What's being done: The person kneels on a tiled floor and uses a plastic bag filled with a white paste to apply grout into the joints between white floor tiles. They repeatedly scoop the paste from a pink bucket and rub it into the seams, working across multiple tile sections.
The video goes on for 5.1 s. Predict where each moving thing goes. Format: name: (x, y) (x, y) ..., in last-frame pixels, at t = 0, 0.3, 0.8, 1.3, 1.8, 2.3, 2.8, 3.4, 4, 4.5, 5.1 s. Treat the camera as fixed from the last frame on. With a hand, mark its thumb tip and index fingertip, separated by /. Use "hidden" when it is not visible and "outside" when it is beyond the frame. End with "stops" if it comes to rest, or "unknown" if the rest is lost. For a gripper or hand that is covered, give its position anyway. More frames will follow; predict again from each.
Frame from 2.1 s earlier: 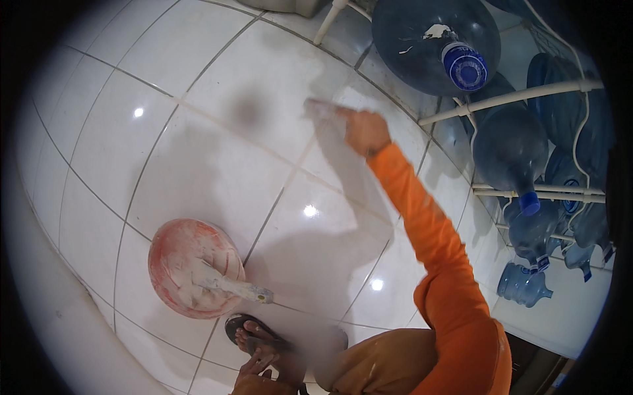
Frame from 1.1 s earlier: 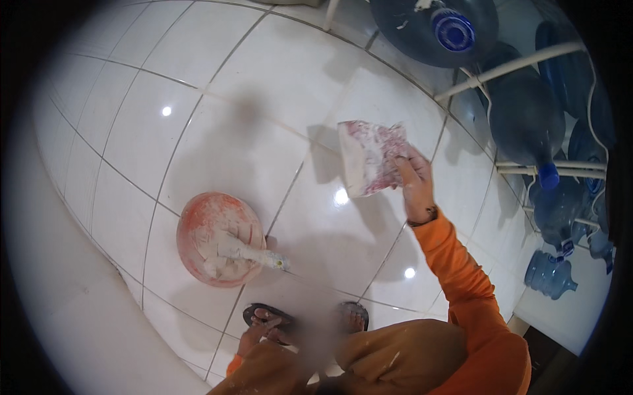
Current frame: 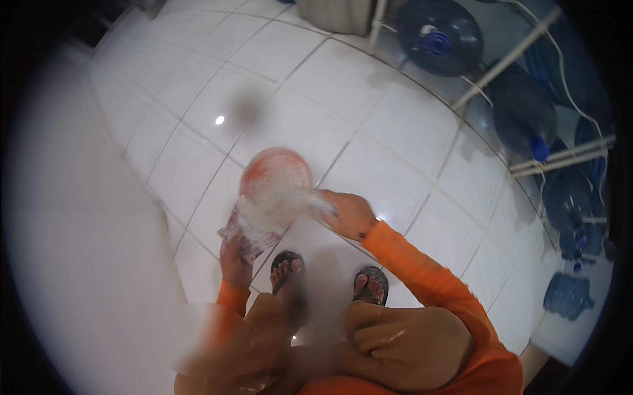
red plastic grout spreader: (252, 227) (248, 211) (256, 217) (241, 213) (256, 182) (238, 187) (281, 221) (270, 220) (286, 197) (360, 180) (381, 222)
paste-covered putty knife: (300, 200) (311, 228) (299, 217) (322, 178) (315, 192) (319, 199) (326, 217) (339, 214) (323, 211) (310, 208) (310, 208)
left hand: (239, 234)/(241, 219) (237, 220)/(234, 204) (253, 223)/(248, 206) (228, 217)/(232, 208) (239, 184)/(249, 178) (224, 189)/(233, 180) (262, 208)/(275, 196) (257, 220)/(272, 206) (272, 209)/(280, 195) (295, 207)/(292, 199) (264, 211)/(263, 196)
right hand: (318, 214)/(314, 195) (336, 249)/(329, 237) (327, 242)/(322, 231) (344, 190)/(343, 180) (325, 199)/(321, 189) (332, 209)/(327, 198) (341, 209)/(340, 221) (353, 206)/(354, 216) (309, 228)/(308, 198) (355, 204)/(358, 187) (395, 236)/(392, 226)

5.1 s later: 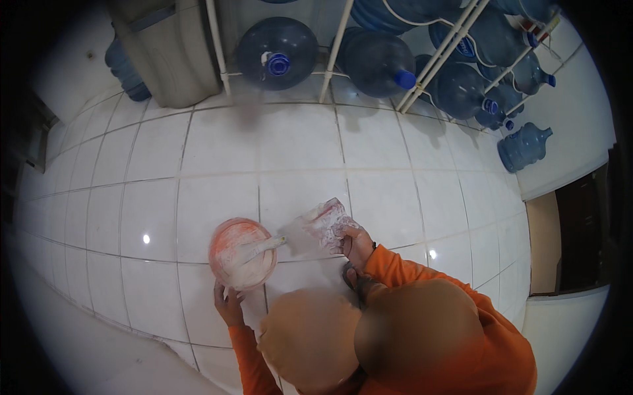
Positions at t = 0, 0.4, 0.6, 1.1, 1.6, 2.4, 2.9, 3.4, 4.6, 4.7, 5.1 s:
red plastic grout spreader: (321, 227) (285, 186) (223, 159) (141, 174) (91, 182) (83, 190) (104, 187) (156, 181) (144, 179) (167, 179) (159, 185)
left hand: (232, 288)/(222, 277) (209, 273)/(206, 264) (156, 269)/(148, 267) (134, 274)/(130, 288) (140, 274)/(132, 286) (143, 278)/(134, 288) (142, 277)/(133, 286) stops
right hand: (339, 229)/(332, 224) (309, 178)/(299, 179) (230, 148)/(225, 149) (141, 170)/(140, 166) (91, 177)/(89, 178) (87, 180)/(84, 187) (109, 173)/(108, 183) (168, 170)/(161, 182) (155, 167)/(150, 179) (179, 168)/(173, 180) (164, 198)/(155, 194)

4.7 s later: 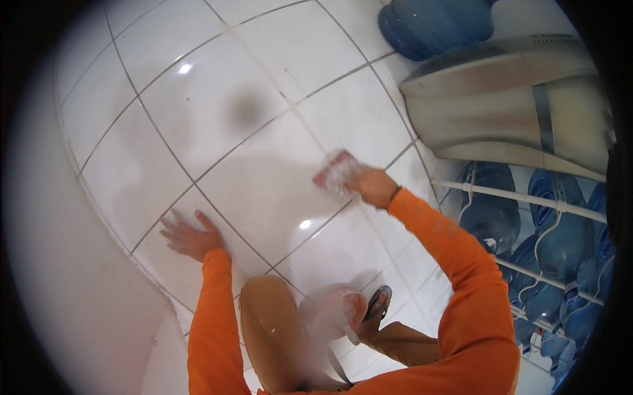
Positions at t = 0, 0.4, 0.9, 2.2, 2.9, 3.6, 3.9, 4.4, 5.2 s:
red plastic grout spreader: (337, 174) (324, 166) (342, 172) (370, 157) outside outside (335, 28) (315, 11) (316, 6)
left hand: (195, 214)/(170, 211) (195, 211)/(171, 210) (194, 212)/(169, 210) (190, 214)/(167, 218) (212, 145)/(184, 160) (212, 153)/(184, 164) stops
right hand: (363, 189)/(344, 186) (315, 186)/(311, 169) (358, 189)/(341, 181) (379, 161)/(374, 150) (311, 5)/(310, 6) (325, 0)/outside (354, 34)/(339, 31) (321, 21)/(311, 16) (337, 13)/(315, 7)

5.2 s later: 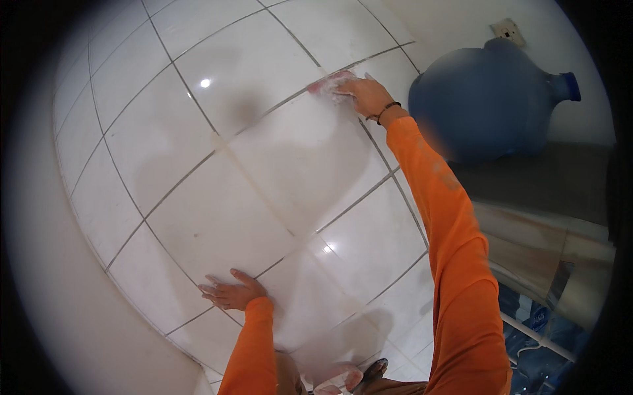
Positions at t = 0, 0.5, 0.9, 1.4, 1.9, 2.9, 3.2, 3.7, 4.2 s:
red plastic grout spreader: (333, 86) (374, 183) (198, 127) (313, 243) (312, 204) (363, 296) (278, 224) (214, 140) (308, 240)
left hand: (231, 270)/(205, 279) (232, 270)/(206, 278) (236, 269)/(207, 276) (235, 267)/(207, 275) (233, 261)/(205, 268) stops
right hand: (359, 96)/(332, 87) (397, 193)/(375, 177) (222, 122)/(201, 121) (332, 255)/(316, 255) (346, 219)/(325, 204) (364, 300)/(354, 285) (267, 247)/(262, 233) (236, 144)/(214, 137) (337, 249)/(315, 247)

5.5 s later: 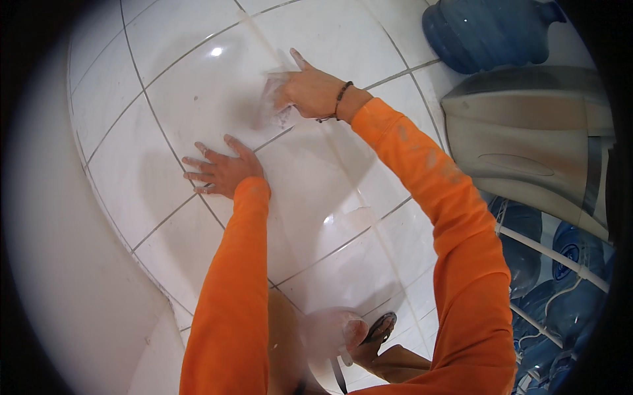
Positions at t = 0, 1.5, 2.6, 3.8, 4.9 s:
red plastic grout spreader: (278, 101) (403, 36) (377, 33) (383, 30) (356, 6)
right hand: (304, 100)/(287, 111) (409, 40)/(410, 37) (400, 42)/(380, 35) (405, 41)/(388, 31) (378, 16)/(362, 6)

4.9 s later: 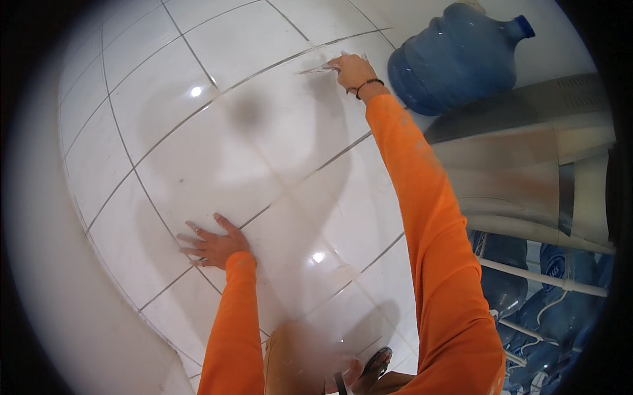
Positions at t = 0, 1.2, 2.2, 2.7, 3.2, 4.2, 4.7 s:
red plastic grout spreader: (320, 68) (369, 138) (370, 145) (370, 123) (377, 146) (363, 174) (378, 136)
right hand: (342, 76)/(326, 67) (360, 158)/(359, 143) (376, 166)/(370, 157) (384, 140)/(377, 128) (385, 165)/(380, 160) (370, 190)/(367, 187) (378, 139)/(381, 138)

